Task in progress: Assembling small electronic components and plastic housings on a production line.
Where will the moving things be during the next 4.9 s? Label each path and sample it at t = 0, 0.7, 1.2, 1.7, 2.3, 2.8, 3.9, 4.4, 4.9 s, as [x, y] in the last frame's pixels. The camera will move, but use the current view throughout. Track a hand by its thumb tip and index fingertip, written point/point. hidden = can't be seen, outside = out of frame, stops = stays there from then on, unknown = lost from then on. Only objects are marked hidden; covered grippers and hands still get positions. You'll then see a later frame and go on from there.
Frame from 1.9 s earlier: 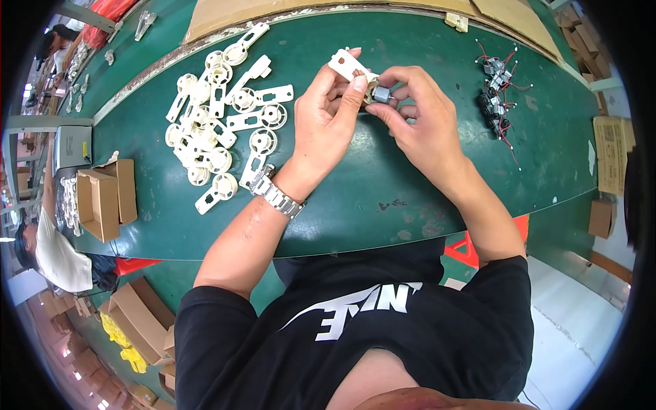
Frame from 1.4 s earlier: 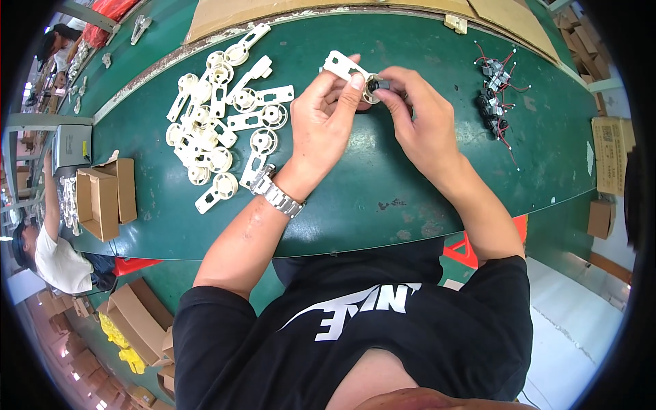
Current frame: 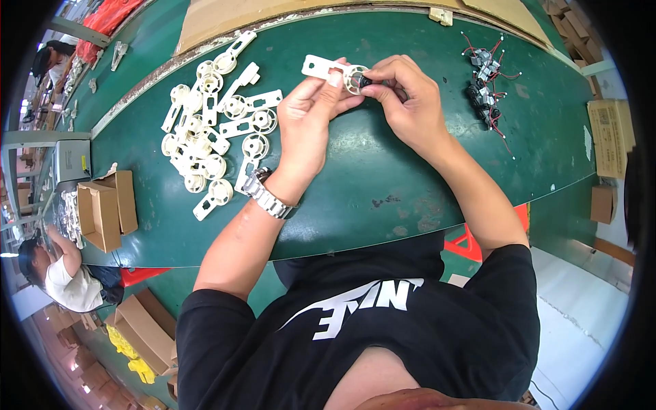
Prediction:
white plastic housing: [336, 74] [343, 75] [336, 72] [350, 76] [351, 76] [350, 73] outside stops
small motor with wires: [362, 81] [363, 80] [357, 83] [367, 84] [371, 86] [366, 88] outside stops
white plastic housing: [250, 124] [250, 124] [250, 124] [250, 124] [250, 124] [250, 124] [261, 112] [302, 58] [303, 60]
left hand: [336, 74]/[348, 65] [345, 83]/[357, 74] [334, 73]/[343, 56] [351, 82]/[356, 62] [352, 82]/[361, 69] [346, 78]/[356, 63] [276, 125]/[246, 113] [312, 62]/[303, 71] [319, 74]/[306, 54]
right hand: [368, 88]/[371, 78] [370, 85]/[372, 78] [367, 77]/[354, 71] [367, 79]/[357, 73] [368, 79]/[349, 78] [362, 87]/[348, 79] outside [468, 58]/[472, 48] [482, 34]/[482, 27]

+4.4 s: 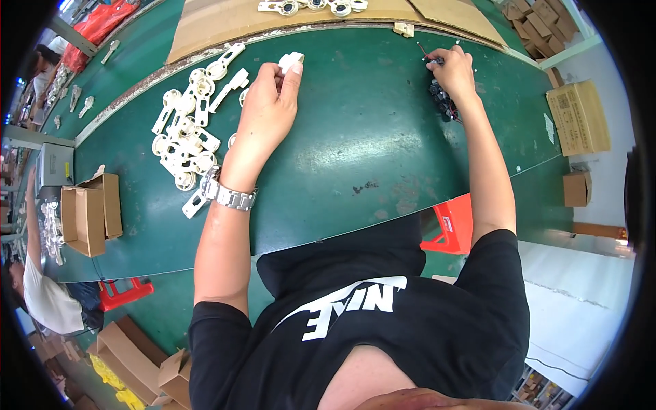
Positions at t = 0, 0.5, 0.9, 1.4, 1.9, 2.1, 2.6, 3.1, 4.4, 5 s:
white plastic housing: [289, 65] [289, 67] [329, 86] [330, 86] [340, 95] [337, 96] [341, 90] [341, 90] [345, 94] [350, 94]
small motor with wires: [438, 61] [443, 53] [369, 79] [366, 90] [351, 97] [348, 97] [343, 100] [344, 100] [345, 99] [348, 96]
left hand: [297, 69]/[287, 79] [301, 81]/[289, 65] [326, 100]/[322, 80] [321, 101]/[319, 82] [328, 109]/[333, 88] [331, 111]/[332, 90] [327, 108]/[330, 87] [328, 108]/[332, 86] [328, 111]/[331, 92] [328, 108]/[337, 87]
right hand: [428, 65]/[432, 56] [439, 40]/[439, 35] [361, 82]/[357, 72] [363, 94]/[358, 87] [348, 105]/[348, 88] [343, 103]/[346, 87] [341, 106]/[344, 97] [346, 106]/[346, 96] [351, 104]/[349, 95] [345, 94]/[335, 92]

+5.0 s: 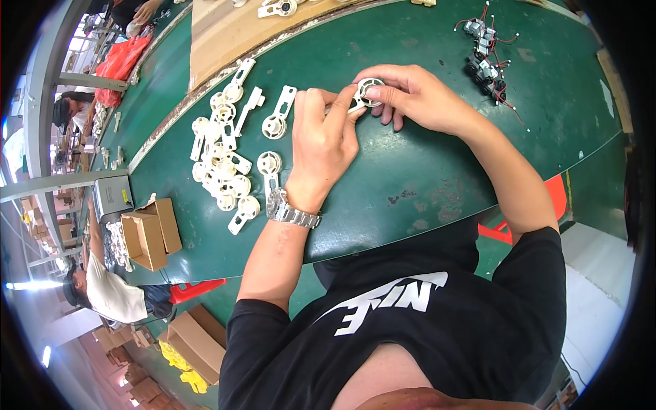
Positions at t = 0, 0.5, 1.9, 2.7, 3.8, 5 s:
white plastic housing: [363, 97] [365, 98] [372, 96] [374, 97] [373, 100] [367, 62]
small motor with wires: [370, 93] [371, 94] [377, 94] [380, 94] [379, 95] [383, 52]
left hand: [351, 110]/[353, 88] [355, 112]/[356, 91] [359, 110]/[364, 88] [360, 112]/[368, 89] [359, 113]/[363, 90] [288, 111]/[265, 100]
right hand: [365, 93]/[358, 89] [363, 92]/[356, 92] [371, 96]/[359, 90] [373, 90]/[361, 90] [378, 105]/[359, 90] [372, 45]/[380, 56]

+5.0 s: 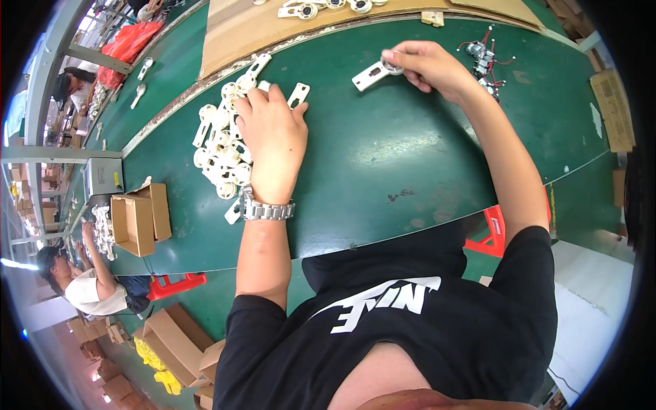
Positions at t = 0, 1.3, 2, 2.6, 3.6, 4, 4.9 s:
white plastic housing: [295, 100] [322, 81] [336, 88] [345, 89] [352, 93] stops
small motor with wires: hidden hidden [390, 79] [381, 76] [370, 97] [371, 95] [375, 96]
left hand: [298, 107]/[278, 94] [320, 78]/[320, 70] [334, 87]/[335, 75] [342, 91]/[342, 76] [358, 100]/[349, 81] stops
right hand: [384, 55]/[389, 66] [415, 61]/[413, 36] [389, 79]/[383, 71] [380, 80]/[376, 73] [372, 94]/[367, 93] [382, 99]/[372, 85] [377, 103]/[373, 91]

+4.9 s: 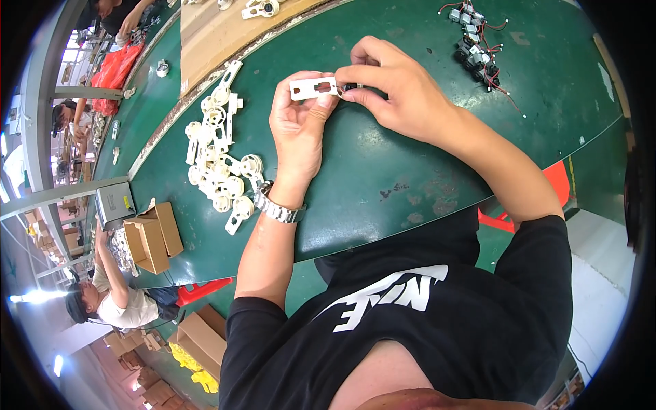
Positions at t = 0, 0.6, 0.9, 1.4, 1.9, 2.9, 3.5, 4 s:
white plastic housing: [320, 88] [308, 83] [318, 86] [333, 91] [329, 59] hidden hidden hidden
small motor with wires: [348, 87] [330, 77] [340, 79] [354, 84] [350, 54] hidden hidden hidden
white plastic housing: [226, 84] [226, 84] [226, 84] [226, 84] [226, 84] [284, 80] [320, 93] [306, 78]
small motor with wires: hidden hidden hidden hidden hidden [470, 36] [398, 33] [361, 54]
left hand: [329, 94]/[316, 75] [307, 90]/[294, 72] [318, 91]/[302, 73] [339, 98]/[322, 78] [277, 79]/[251, 65] [290, 83]/[272, 83] [321, 108]/[312, 102] [297, 76]/[311, 75]
right hand: [352, 94]/[345, 82] [343, 82]/[322, 55] [336, 80]/[320, 74] [344, 80]/[333, 82] [346, 46]/[342, 58] [469, 42]/[469, 32] [400, 40]/[398, 31] [366, 59]/[361, 50]

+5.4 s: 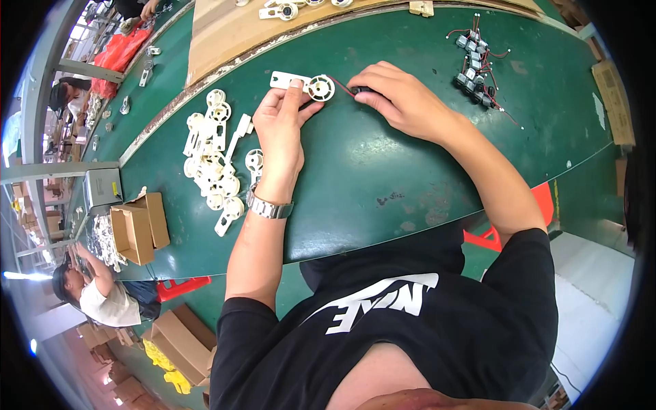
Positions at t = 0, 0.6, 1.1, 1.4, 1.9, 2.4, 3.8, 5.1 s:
white plastic housing: [303, 84] [310, 84] [328, 88] stops
left hand: [296, 81]/[306, 88] [300, 81]/[305, 77] [329, 88]/[311, 64] [336, 92]/[320, 69] [331, 90]/[331, 82] [335, 93]/[336, 88] [336, 92]/[339, 90] [327, 91]/[332, 84]

